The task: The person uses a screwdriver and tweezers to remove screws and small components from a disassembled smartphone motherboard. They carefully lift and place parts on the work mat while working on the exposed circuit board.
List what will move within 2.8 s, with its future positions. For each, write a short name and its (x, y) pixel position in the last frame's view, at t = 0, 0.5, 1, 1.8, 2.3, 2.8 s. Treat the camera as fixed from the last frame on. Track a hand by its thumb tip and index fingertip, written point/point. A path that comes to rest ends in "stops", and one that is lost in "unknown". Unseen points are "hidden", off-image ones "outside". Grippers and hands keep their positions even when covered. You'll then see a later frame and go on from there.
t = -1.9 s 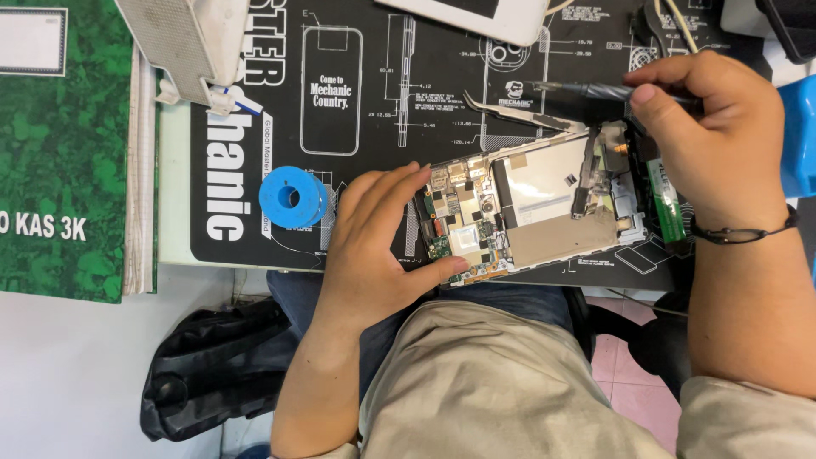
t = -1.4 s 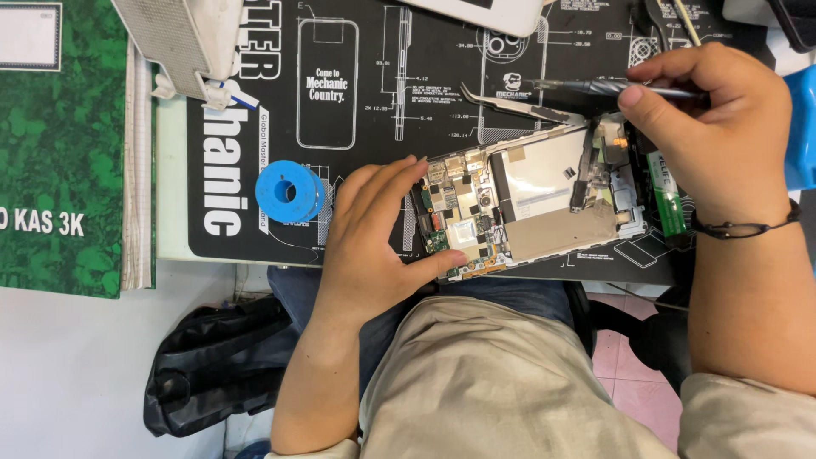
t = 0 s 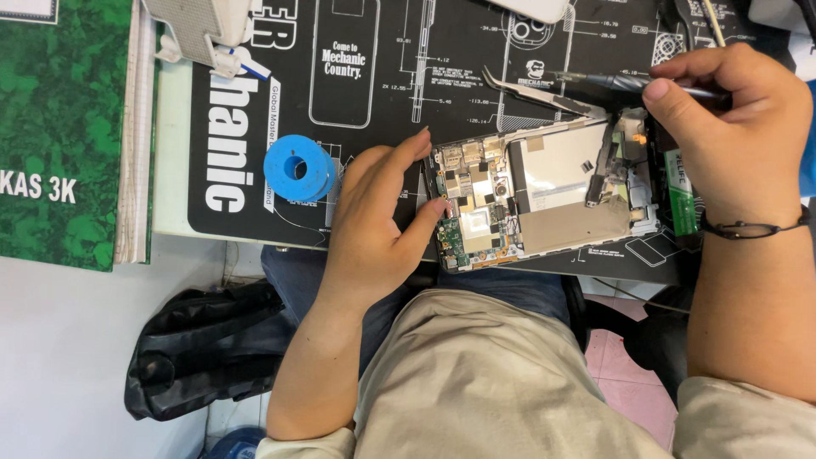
slim metal precision screwdriver: (634, 84) (640, 83) (614, 184) (516, 261) (505, 263) (498, 264)
left hand: (439, 205)/(425, 135) (448, 205)/(428, 132) (461, 220)/(437, 144) (464, 237)/(443, 156) (465, 237)/(443, 156) (464, 235)/(439, 151)
right hand: (652, 88)/(666, 78) (653, 81)/(670, 71) (631, 199)/(649, 173) (540, 278)/(557, 259) (548, 277)/(564, 273) (557, 287)/(546, 269)

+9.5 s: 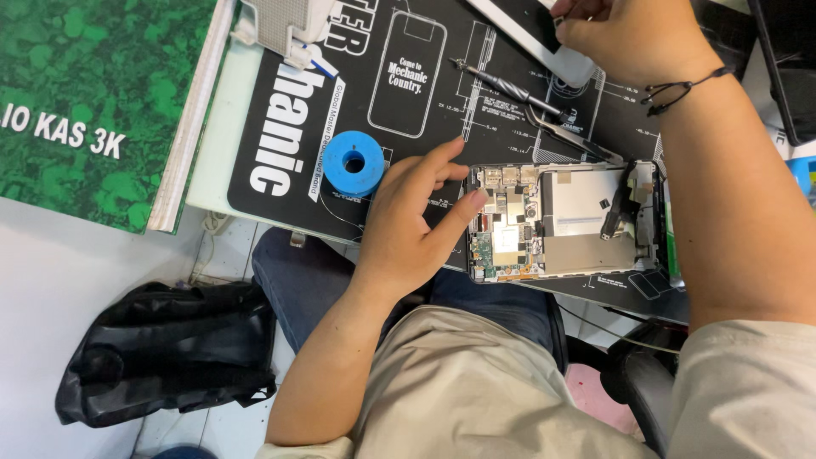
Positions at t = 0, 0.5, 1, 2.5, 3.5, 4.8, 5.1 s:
slim metal precision screwdriver: (510, 89) (510, 89) (510, 89) (533, 223) (534, 234) (528, 249) (537, 245)
left hand: (481, 201)/(460, 142) (481, 204)/(464, 143) (482, 207)/(467, 151) (488, 231)/(485, 208) (487, 242)/(484, 220) (480, 264)/(469, 246) (483, 264)/(469, 245)
right hand: (565, 31)/(565, 18) (576, 48)/(572, 15) (589, 151)/(591, 126) (533, 241)/(524, 217) (537, 248)/(530, 231) (543, 254)/(534, 250) (554, 251)/(536, 238)

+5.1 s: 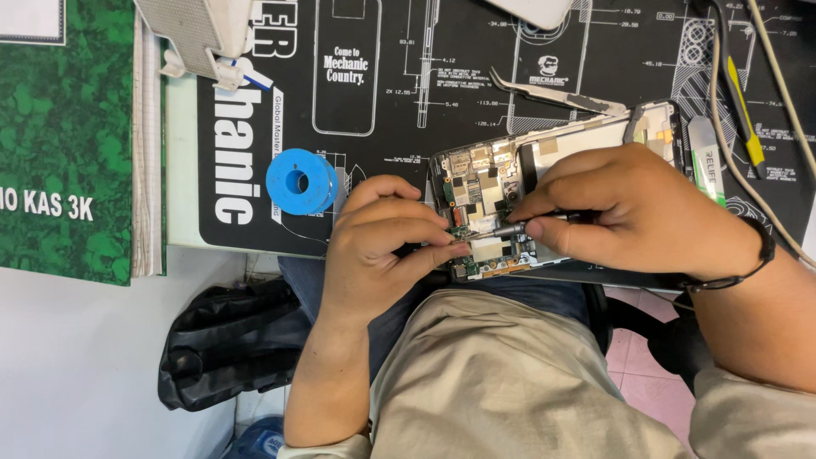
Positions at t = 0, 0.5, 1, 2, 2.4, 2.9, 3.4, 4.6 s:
slim metal precision screwdriver: (520, 227) (524, 226) (526, 226) (573, 273) (561, 270) (533, 273) (533, 275) (543, 271)
opened smartphone with exposed motherboard: (551, 196) (550, 195) (553, 194) (539, 206) (537, 205) (536, 205) (532, 205) (545, 206)
left hand: (465, 254)/(444, 237) (464, 256)/(448, 240) (463, 256)/(444, 243) (465, 232)/(440, 182) (467, 231)/(441, 183) (466, 230)/(440, 182) (465, 231)/(439, 180) (466, 224)/(439, 183)
right hand: (542, 232)/(521, 217) (545, 238)/(527, 224) (535, 241)/(519, 220) (616, 304)/(608, 279) (589, 293)/(596, 271) (567, 297)/(530, 249) (555, 289)/(531, 237) (578, 306)/(591, 269)

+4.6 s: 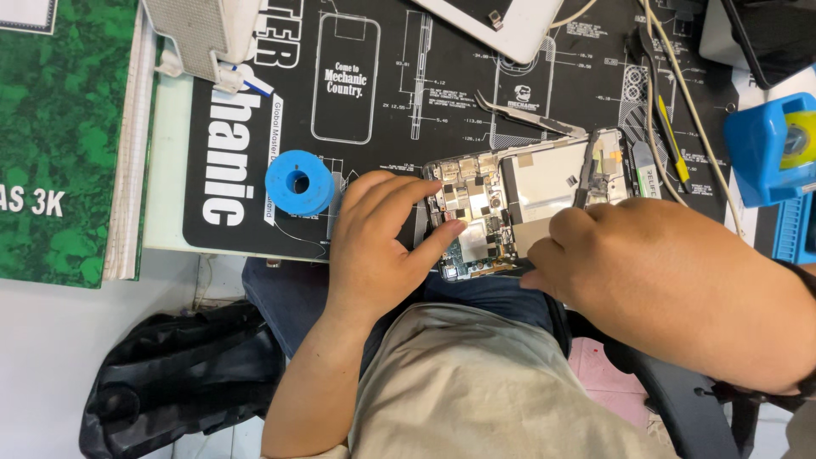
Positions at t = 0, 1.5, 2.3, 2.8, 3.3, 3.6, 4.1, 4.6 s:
slim metal precision screwdriver: (520, 269) (566, 96) (464, 70) stops
opened smartphone with exposed motherboard: (528, 205) (530, 204) (533, 207) (509, 212) (499, 205) stops
left hand: (460, 223)/(436, 186) (457, 222)/(434, 189) (450, 209)/(428, 186) (429, 202)/(416, 180) (423, 200)/(408, 177) (427, 202)/(409, 179) (434, 203)/(410, 183) (437, 206)/(410, 183)
right hand: (558, 291)/(565, 260) (613, 94)/(599, 77) (497, 11)/(497, 1) (491, 145)/(475, 138) (460, 285)/(441, 273) (461, 283)/(442, 271) (465, 281)/(440, 269) (477, 284)/(445, 272)

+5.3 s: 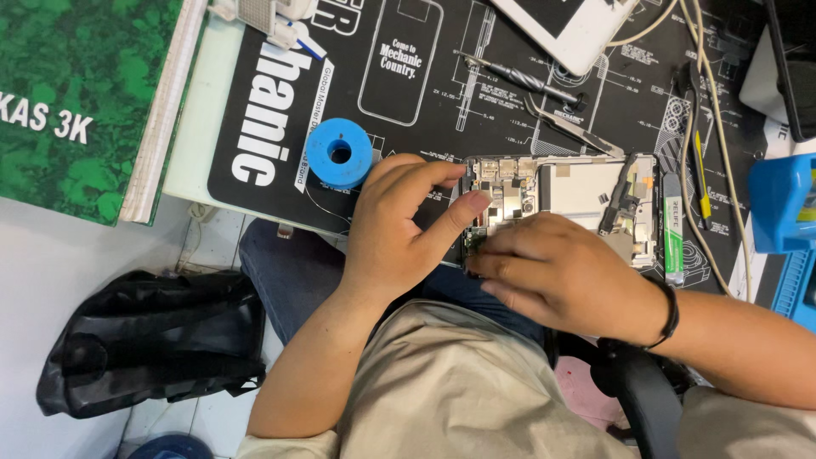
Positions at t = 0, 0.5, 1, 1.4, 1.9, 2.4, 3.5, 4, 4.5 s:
opened smartphone with exposed motherboard: (561, 210) (565, 222) (560, 215) (548, 221) (537, 217) (546, 217) (579, 218) (587, 222) (592, 229)
tiny dark phone component: hidden hidden hidden (521, 185) (495, 219) (480, 219) (666, 169) (651, 203) (597, 69)
left hand: (483, 204)/(463, 174) (480, 198)/(463, 173) (474, 196)/(471, 173) (477, 200)/(477, 183) (461, 188)/(462, 166) (463, 186)/(463, 169) (479, 196)/(472, 168) stops

